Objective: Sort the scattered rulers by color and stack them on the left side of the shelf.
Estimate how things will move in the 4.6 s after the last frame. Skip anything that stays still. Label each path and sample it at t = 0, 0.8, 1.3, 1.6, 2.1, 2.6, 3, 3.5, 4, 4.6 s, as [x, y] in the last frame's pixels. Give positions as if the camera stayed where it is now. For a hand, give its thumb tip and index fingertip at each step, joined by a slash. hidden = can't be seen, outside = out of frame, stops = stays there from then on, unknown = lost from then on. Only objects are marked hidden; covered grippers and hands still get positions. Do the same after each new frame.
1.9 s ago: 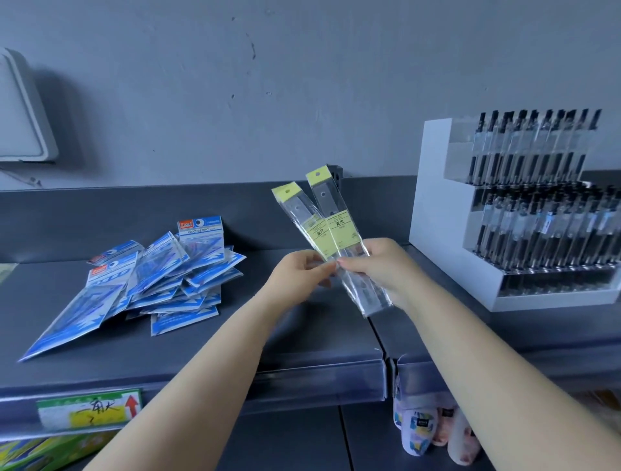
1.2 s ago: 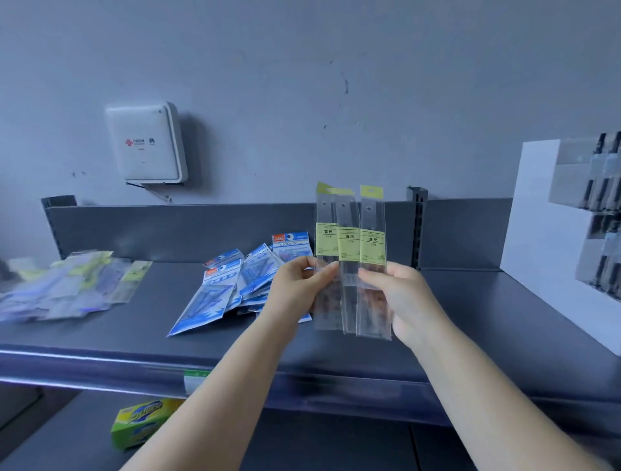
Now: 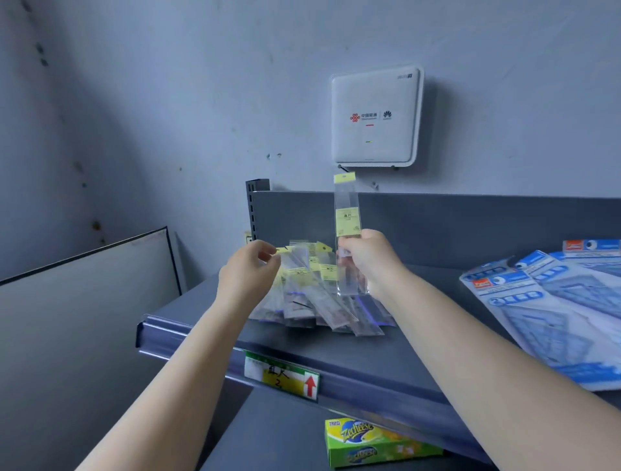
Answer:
bunch of clear rulers with yellow labels: [347, 233] [364, 285] hidden hidden hidden hidden hidden hidden hidden hidden
small bunch of yellow-labeled rulers: hidden [314, 286] [316, 285] [324, 287] [321, 286] [331, 288] [304, 248] [234, 249] [230, 279] [230, 280]
left hand: [275, 253]/[275, 252] [279, 279]/[266, 273] [288, 272]/[283, 273] [288, 258]/[283, 251] [296, 258]/[292, 247] [299, 264]/[282, 257] [290, 235]/[292, 247] [238, 235]/[242, 234] [235, 269]/[235, 264] [241, 263]/[242, 264]
right hand: [343, 247]/[339, 245] [364, 276]/[368, 261] [336, 292]/[338, 278] [314, 277]/[332, 271] [298, 288]/[325, 289] [308, 294]/[323, 293] [297, 247]/[297, 247] [248, 247]/[255, 240] [297, 250]/[292, 247] [333, 250]/[334, 247]

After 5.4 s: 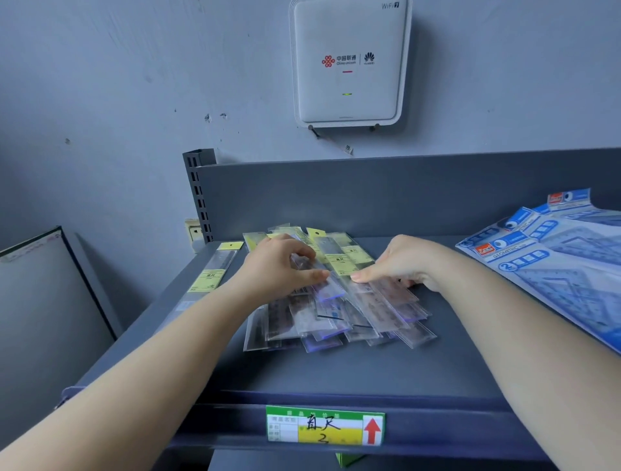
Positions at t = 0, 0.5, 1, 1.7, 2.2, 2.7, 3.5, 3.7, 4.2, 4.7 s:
clear ruler with yellow label: [361, 286] [362, 283] [346, 235] [197, 288] [188, 300] hidden hidden hidden hidden hidden
short clear ruler with yellow label: [371, 270] [366, 257] [354, 207] [214, 228] [194, 285] [200, 280] [200, 280] [200, 280] [200, 280] hidden
short clear ruler with yellow label: hidden hidden hidden hidden hidden hidden [347, 261] [358, 222] [242, 225] [195, 293]
purple ruler in clear sleeve: [324, 282] [324, 282] [324, 282] [324, 282] [324, 282] [324, 282] [324, 282] [324, 282] [313, 266] [319, 253]
left hand: [327, 271]/[316, 257] [330, 269]/[320, 256] [327, 236]/[324, 240] [195, 272]/[190, 272] [193, 259]/[199, 262] [309, 251]/[292, 238] [317, 263]/[289, 236] [316, 262]/[291, 239] [241, 227]/[239, 235] [210, 267]/[205, 267]
right hand: [344, 280]/[382, 273] [338, 286]/[366, 276] [343, 254]/[342, 241] [221, 261]/[219, 260] [193, 273]/[216, 249] [343, 272]/[357, 254] [355, 276]/[365, 279] [384, 244]/[379, 244] [297, 244]/[311, 250] [318, 272]/[334, 272]

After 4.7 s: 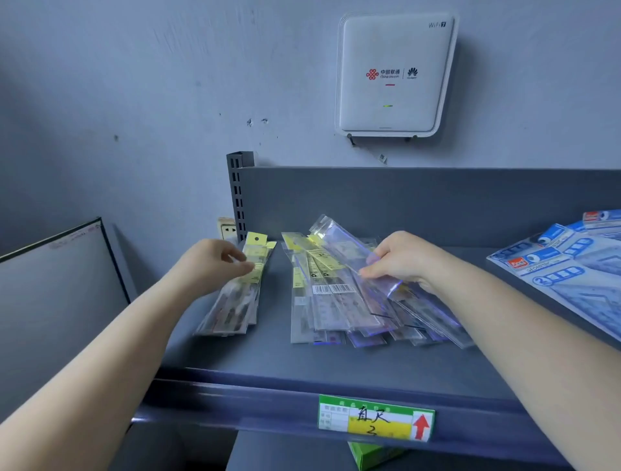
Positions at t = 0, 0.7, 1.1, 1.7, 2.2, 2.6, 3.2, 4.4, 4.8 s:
purple ruler in clear sleeve: [357, 255] [448, 284] stops
clear ruler with yellow label: hidden [339, 265] [324, 223] [231, 283] [229, 301] [229, 301] [229, 301] hidden hidden
yellow-tabbed ruler with barcode: [330, 285] [330, 285] [330, 285] [330, 285] [276, 302] [289, 266] [219, 251] [227, 301] [213, 307]
yellow-tabbed ruler with barcode: hidden hidden hidden hidden hidden hidden [296, 236] [226, 287] [231, 265]
left hand: [253, 262]/[246, 262] [321, 240]/[294, 250] [289, 188]/[282, 195] [236, 243]/[230, 256] [296, 274]/[267, 280] [297, 246]/[286, 248] [227, 231]/[224, 231] [226, 281]/[236, 272] [222, 274]/[229, 275]
right hand: [356, 274]/[370, 275] [451, 285]/[465, 281] [374, 269]/[382, 261] [336, 273]/[347, 259] [290, 292]/[293, 266] [306, 273]/[321, 274] [303, 243]/[304, 244] [251, 292]/[259, 298] [255, 289]/[261, 268]

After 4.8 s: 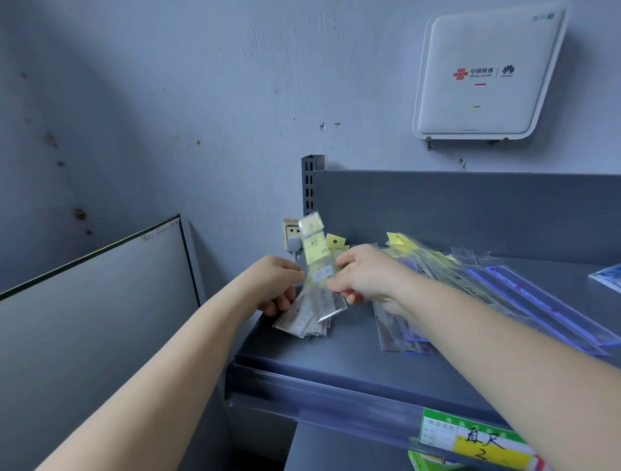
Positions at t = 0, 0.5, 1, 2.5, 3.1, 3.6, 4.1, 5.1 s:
yellow-tabbed ruler with barcode: [322, 266] [330, 284] [344, 279] [344, 279] hidden hidden hidden hidden
clear ruler with yellow tab: hidden hidden [462, 281] [384, 234] hidden hidden hidden hidden
short purple ruler in clear sleeve: [440, 315] [440, 315] [440, 315] [320, 254] [378, 247] [555, 274] [555, 302] [539, 309]
clear ruler with yellow label: hidden hidden hidden hidden [498, 306] [498, 306] [510, 314] [450, 298]
left hand: [301, 274]/[308, 275] [302, 277]/[308, 275] [418, 282]/[377, 267] [303, 259]/[301, 245] [357, 259]/[353, 254] [482, 285]/[476, 273] [497, 302]/[501, 297] [441, 294]/[441, 291]
right hand: [335, 291]/[337, 270] [329, 296]/[344, 302] [453, 277]/[458, 260] [414, 249]/[416, 257] [350, 277]/[366, 275] [585, 289]/[577, 285] [546, 303]/[516, 291] [500, 307]/[520, 298]

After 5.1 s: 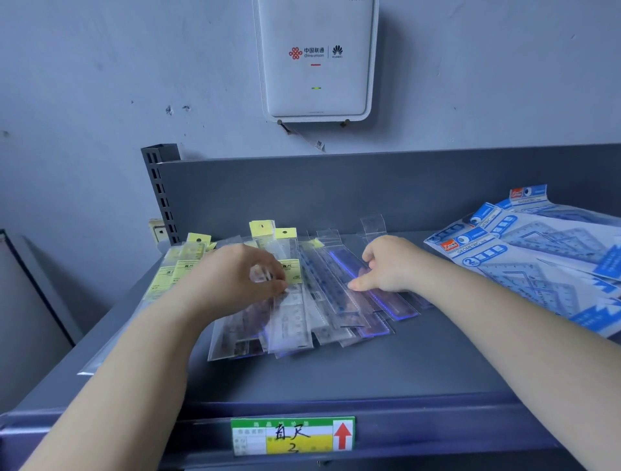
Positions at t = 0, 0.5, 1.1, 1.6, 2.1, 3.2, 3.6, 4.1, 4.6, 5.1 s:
short purple ruler in clear sleeve: [374, 282] [369, 266] [410, 272] hidden hidden hidden hidden hidden hidden hidden
clear ruler with yellow label: [292, 286] [290, 286] [290, 286] [290, 286] [290, 286] [297, 285] [327, 265] [336, 234] [323, 237] [306, 234]
clear ruler in plain sleeve: [332, 285] [332, 285] [332, 285] [332, 285] [339, 276] [405, 265] hidden hidden hidden hidden
clear ruler with yellow label: hidden hidden hidden hidden hidden hidden hidden [282, 284] [282, 289] [217, 259]
left hand: [286, 283]/[286, 281] [247, 248]/[250, 243] [247, 250]/[250, 251] [251, 253]/[252, 254] [253, 253]/[255, 254] [263, 267]/[229, 249] [270, 257]/[249, 246] [297, 271]/[249, 275] [303, 269]/[258, 276] [214, 263]/[217, 267]
right hand: [346, 285]/[368, 272] [359, 282]/[369, 276] [380, 258]/[402, 244] [312, 273]/[343, 280] [327, 284]/[353, 277] [269, 289]/[322, 280] [320, 270]/[323, 281] [327, 234]/[326, 235] [314, 239]/[313, 242] [315, 245]/[309, 244]

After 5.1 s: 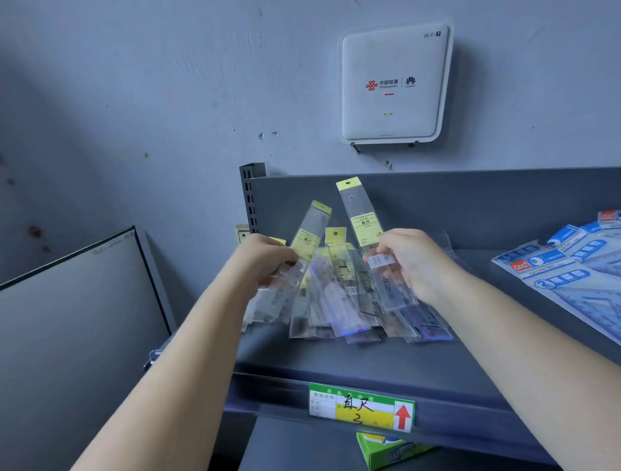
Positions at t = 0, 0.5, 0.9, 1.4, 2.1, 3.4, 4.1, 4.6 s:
clear ruler with yellow label: [373, 243] [268, 265] [268, 293] hidden hidden hidden hidden hidden
clear ruler with yellow label: [296, 258] [241, 292] [242, 306] hidden hidden hidden hidden hidden
clear ruler in plain sleeve: hidden hidden hidden [380, 289] [460, 252] [470, 279] [467, 279] hidden
pale purple ruler in clear sleeve: hidden hidden hidden [327, 289] [327, 289] [327, 289] [295, 267] [315, 243]
yellow-tabbed ruler with barcode: [344, 275] [344, 275] [344, 275] [344, 275] [344, 275] [344, 275] [343, 274] [379, 233]
left hand: [293, 262]/[295, 264] [236, 270]/[225, 283] [274, 267]/[268, 267] [313, 263]/[302, 265] [315, 281]/[286, 284] [339, 282]/[299, 289] [293, 267]/[288, 267] [311, 242]/[308, 249]
right hand: [381, 252]/[376, 251] [268, 272]/[269, 264] [319, 257]/[337, 257] [353, 285]/[389, 272] [482, 270]/[476, 273] [451, 270]/[469, 272] [331, 287]/[355, 285] [383, 250]/[381, 249]

